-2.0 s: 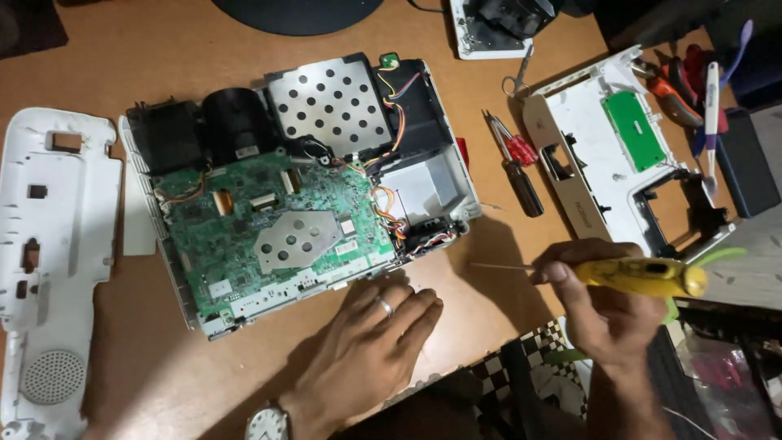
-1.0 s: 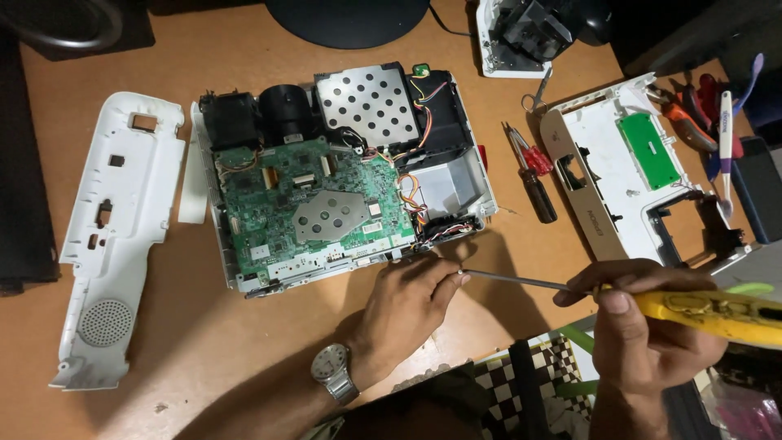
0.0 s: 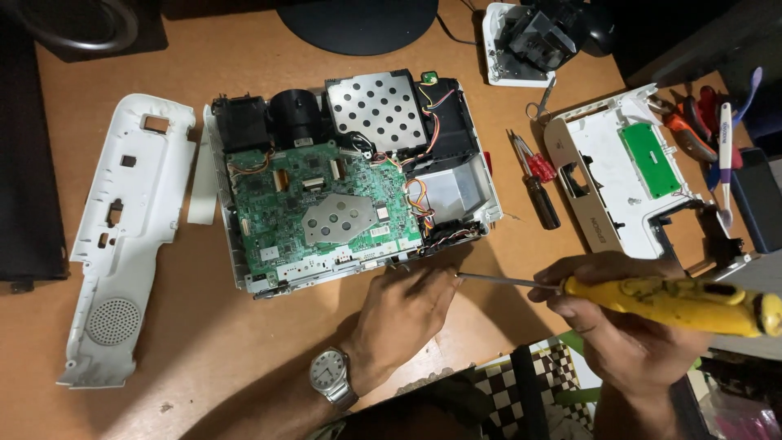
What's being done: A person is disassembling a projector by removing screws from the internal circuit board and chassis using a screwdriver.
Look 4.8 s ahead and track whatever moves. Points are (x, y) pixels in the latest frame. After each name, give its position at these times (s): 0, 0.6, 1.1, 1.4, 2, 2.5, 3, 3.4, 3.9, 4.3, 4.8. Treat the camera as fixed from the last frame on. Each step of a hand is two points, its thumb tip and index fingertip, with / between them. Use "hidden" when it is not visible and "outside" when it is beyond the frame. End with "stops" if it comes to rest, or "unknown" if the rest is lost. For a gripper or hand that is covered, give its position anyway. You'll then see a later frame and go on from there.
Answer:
yellow-handled screwdriver: (641, 298) (619, 241) (587, 231) (566, 232) (543, 245) (553, 254) (561, 272) (563, 277) (560, 272) (542, 256) (543, 244)
left hand: (453, 280)/(452, 275) (416, 287)/(421, 251) (408, 300)/(417, 266) (407, 301)/(417, 265) (409, 300)/(416, 267) stops
right hand: (560, 299)/(598, 270) (534, 239)/(550, 226) (517, 236)/(538, 221) (509, 245)/(564, 226) (482, 249)/(522, 237) (485, 260)/(525, 242) (501, 272)/(511, 268) (496, 278)/(505, 257) (490, 271)/(501, 263) (488, 272)/(490, 237) (487, 266)/(494, 224)

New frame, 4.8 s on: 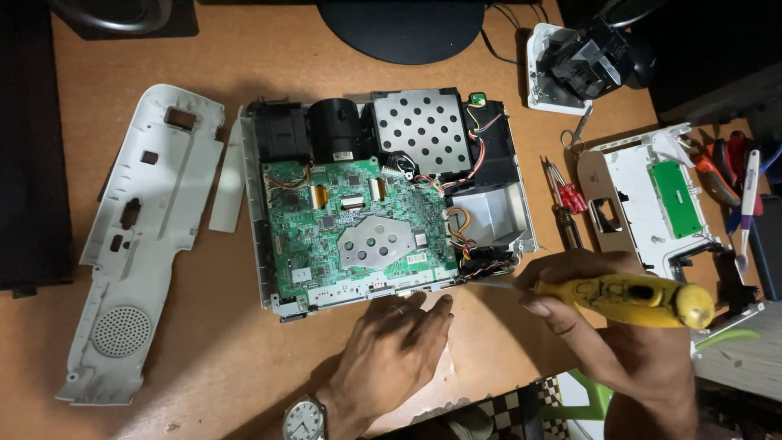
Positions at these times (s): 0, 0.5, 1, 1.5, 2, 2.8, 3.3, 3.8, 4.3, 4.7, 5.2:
yellow-handled screwdriver: (605, 297) (598, 285) (591, 286) (560, 263) (566, 272) (564, 293) (552, 279) (550, 285) (547, 292) (649, 275) (745, 186)
left hand: (443, 329)/(449, 298) (440, 331)/(449, 298) (479, 310)/(492, 299) (471, 297)/(494, 278) (487, 328)/(488, 294) (400, 311)/(378, 264) (398, 308)/(380, 268) (390, 306)/(382, 266) (391, 305)/(384, 269) (388, 313)/(384, 270) (385, 285)/(385, 271)
right hand: (538, 310)/(551, 268) (576, 254)/(517, 300) (493, 304)/(543, 281) (589, 339)/(674, 273) (565, 287)/(620, 255) (562, 321)/(560, 252) (507, 302)/(619, 298) (532, 280)/(624, 283) (558, 358)/(520, 256) (592, 309)/(627, 250) (726, 164)/outside

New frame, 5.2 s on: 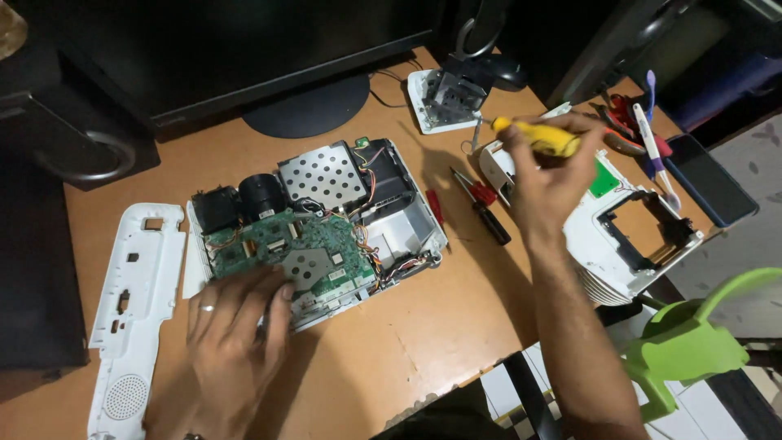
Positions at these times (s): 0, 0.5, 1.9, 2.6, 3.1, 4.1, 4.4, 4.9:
yellow-handled screwdriver: (533, 136) (493, 144) (477, 214) (464, 228) (456, 242) (199, 137) (192, 138) (188, 146)
left hand: (287, 287)/(284, 277) (259, 299)/(260, 286) (307, 228)/(317, 207) (268, 246)/(280, 229) (266, 262)/(277, 243) (219, 271)/(207, 241) stops
right hand: (514, 125)/(550, 122) (478, 141)/(503, 137) (471, 215)/(514, 193) (468, 226)/(511, 209) (460, 252)/(504, 229) (179, 145)/(194, 88) (171, 154)/(180, 92) (169, 160)/(175, 101)

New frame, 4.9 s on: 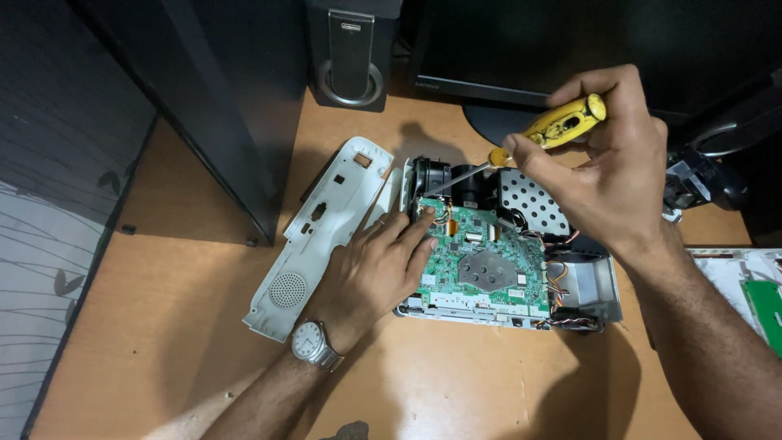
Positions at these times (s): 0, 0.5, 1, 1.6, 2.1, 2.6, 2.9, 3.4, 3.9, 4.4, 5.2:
yellow-handled screwdriver: (538, 137) (521, 130) (482, 108) (454, 92) (462, 98) (459, 136) (450, 131) (445, 123) (439, 123) (463, 136) (462, 111)
left hand: (432, 238)/(433, 211) (432, 241)/(431, 210) (411, 201)/(415, 183) (424, 184)/(420, 198) (422, 186)/(423, 198) (440, 188)/(435, 180) (433, 179)/(419, 195) (431, 178)/(421, 194) (438, 182)/(416, 200) (448, 184)/(424, 200) (439, 181)/(426, 196)
right hand: (508, 139)/(563, 98) (493, 139)/(540, 87) (451, 128)/(483, 81) (445, 86)/(477, 53) (462, 105)/(489, 61) (417, 115)/(540, 106) (420, 105)/(469, 86) (437, 113)/(444, 83) (464, 147)/(428, 98) (421, 126)/(514, 95) (432, 115)/(464, 64)

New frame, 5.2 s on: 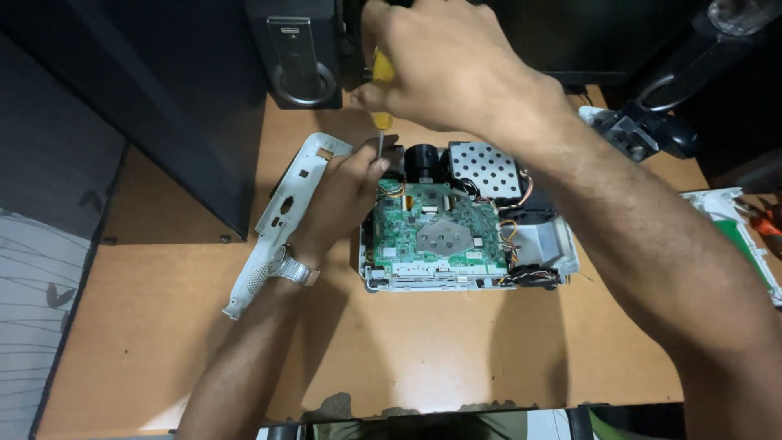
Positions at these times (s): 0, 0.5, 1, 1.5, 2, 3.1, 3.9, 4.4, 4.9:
yellow-handled screwdriver: (382, 92) (538, 167) outside outside outside outside stops
left hand: (382, 161)/(375, 177) (480, 187)/(504, 157) (554, 162)/(557, 167) (577, 135)/(579, 142) (581, 135)/(586, 144) (578, 135)/(583, 147) (578, 140)/(583, 154) (582, 137)/(586, 151) (575, 133)/(581, 146)
right hand: (356, 98)/(377, 50) (486, 178)/(486, 190) outside (771, 185)/(762, 180) (768, 185)/(757, 177) (760, 183)/(750, 175) stops

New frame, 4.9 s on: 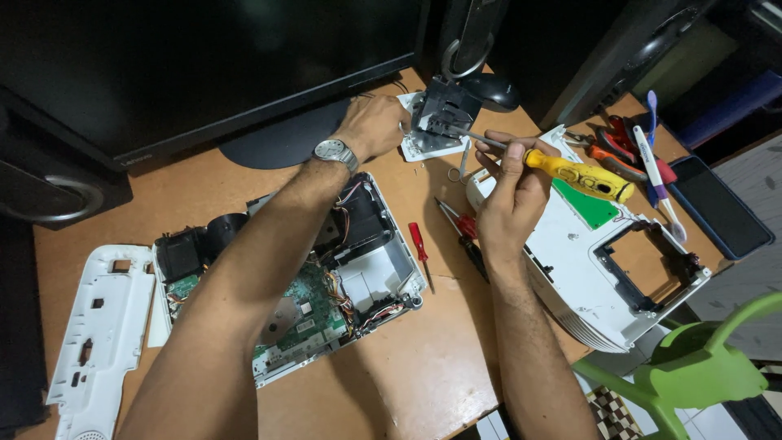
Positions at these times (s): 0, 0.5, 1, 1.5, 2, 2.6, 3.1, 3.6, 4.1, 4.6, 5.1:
yellow-handled screwdriver: (557, 167) (557, 166) (556, 166) (555, 166) (529, 160) (513, 159) (516, 160) (520, 161) (522, 159) (540, 159) (658, 197)
left hand: (393, 124)/(407, 133) (399, 131)/(409, 137) (402, 139)/(416, 151) (398, 140)/(413, 149) (393, 138)/(408, 146) (383, 127)/(402, 140) (387, 126)/(405, 131) (389, 125)/(403, 132) (400, 136)/(414, 149) (403, 150)/(404, 153) (427, 157)/(437, 157)
right hand: (519, 146)/(513, 139) (520, 147)/(512, 139) (518, 147)/(513, 138) (517, 146)/(511, 137) (495, 144)/(492, 137) (483, 145)/(479, 140) (486, 146)/(480, 141) (493, 144)/(487, 139) (494, 143)/(487, 138) (504, 140)/(498, 136) (634, 157)/(630, 139)

